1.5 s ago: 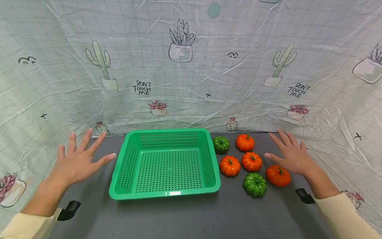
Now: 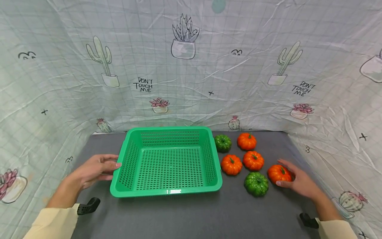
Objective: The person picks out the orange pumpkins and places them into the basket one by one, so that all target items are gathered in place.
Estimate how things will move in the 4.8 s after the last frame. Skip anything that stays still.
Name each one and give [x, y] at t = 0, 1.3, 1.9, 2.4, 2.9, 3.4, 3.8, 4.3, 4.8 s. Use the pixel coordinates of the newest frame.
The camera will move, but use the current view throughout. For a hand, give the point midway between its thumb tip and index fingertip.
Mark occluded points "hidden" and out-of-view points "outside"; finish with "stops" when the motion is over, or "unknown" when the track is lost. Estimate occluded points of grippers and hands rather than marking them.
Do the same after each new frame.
small orange pumpkin: [279, 175] [276, 168] [267, 162] [257, 158] [247, 153] [236, 151] [228, 150] [220, 149] [208, 148]
right hand: [276, 172] [272, 166] [262, 161] [254, 157] [243, 152] [232, 150] [225, 149] [216, 148] [204, 148]

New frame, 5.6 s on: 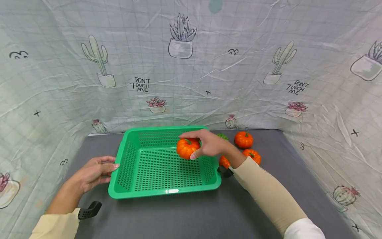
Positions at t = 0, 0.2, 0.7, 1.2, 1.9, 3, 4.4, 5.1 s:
small orange pumpkin: [188, 149] [184, 149] [175, 148] [169, 146] [159, 144] [153, 144] [153, 151] [152, 155]
right hand: [183, 149] [178, 149] [169, 148] [163, 146] [155, 144] [149, 144] [148, 151] [149, 153]

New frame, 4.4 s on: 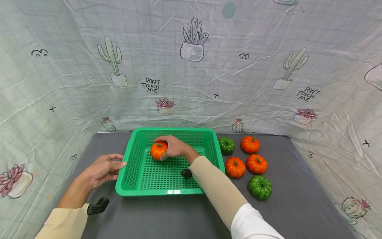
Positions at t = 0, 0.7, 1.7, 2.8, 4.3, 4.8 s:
small orange pumpkin: [235, 167] [235, 167] [235, 167] [235, 167] [236, 168] [237, 160]
right hand: [155, 151] [156, 153] [181, 144] [232, 155] [231, 166] [233, 159]

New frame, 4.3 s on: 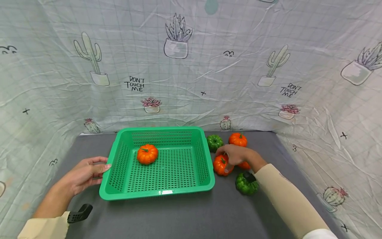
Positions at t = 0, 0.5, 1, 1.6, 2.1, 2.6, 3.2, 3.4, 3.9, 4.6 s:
small orange pumpkin: [223, 165] [223, 157] [222, 153] [206, 155] [193, 157] [182, 159] [172, 161] [167, 163] [162, 165] [156, 166]
right hand: [219, 164] [220, 157] [220, 152] [204, 153] [190, 155] [178, 157] [168, 159] [164, 161] [159, 162] [154, 163]

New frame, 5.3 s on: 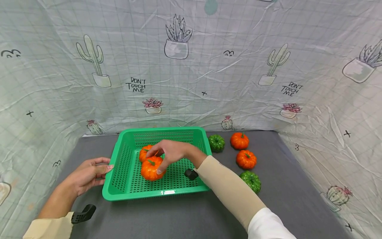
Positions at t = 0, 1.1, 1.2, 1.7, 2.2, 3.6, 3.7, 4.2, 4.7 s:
small orange pumpkin: [153, 169] [149, 173] [148, 173] [148, 174] [148, 176] stops
right hand: [150, 166] [146, 170] [145, 170] [145, 172] [145, 174] [145, 176] [145, 176] [148, 169] [165, 151]

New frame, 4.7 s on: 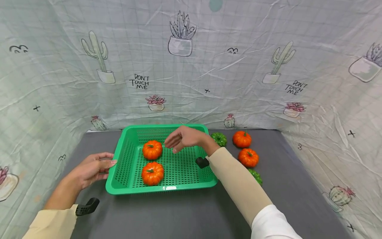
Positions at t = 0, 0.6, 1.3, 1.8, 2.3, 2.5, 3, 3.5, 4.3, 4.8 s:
right hand: [167, 148] [201, 128] [222, 126] [232, 125] [239, 123] [242, 121] [245, 131] [242, 137] [241, 136] [243, 133]

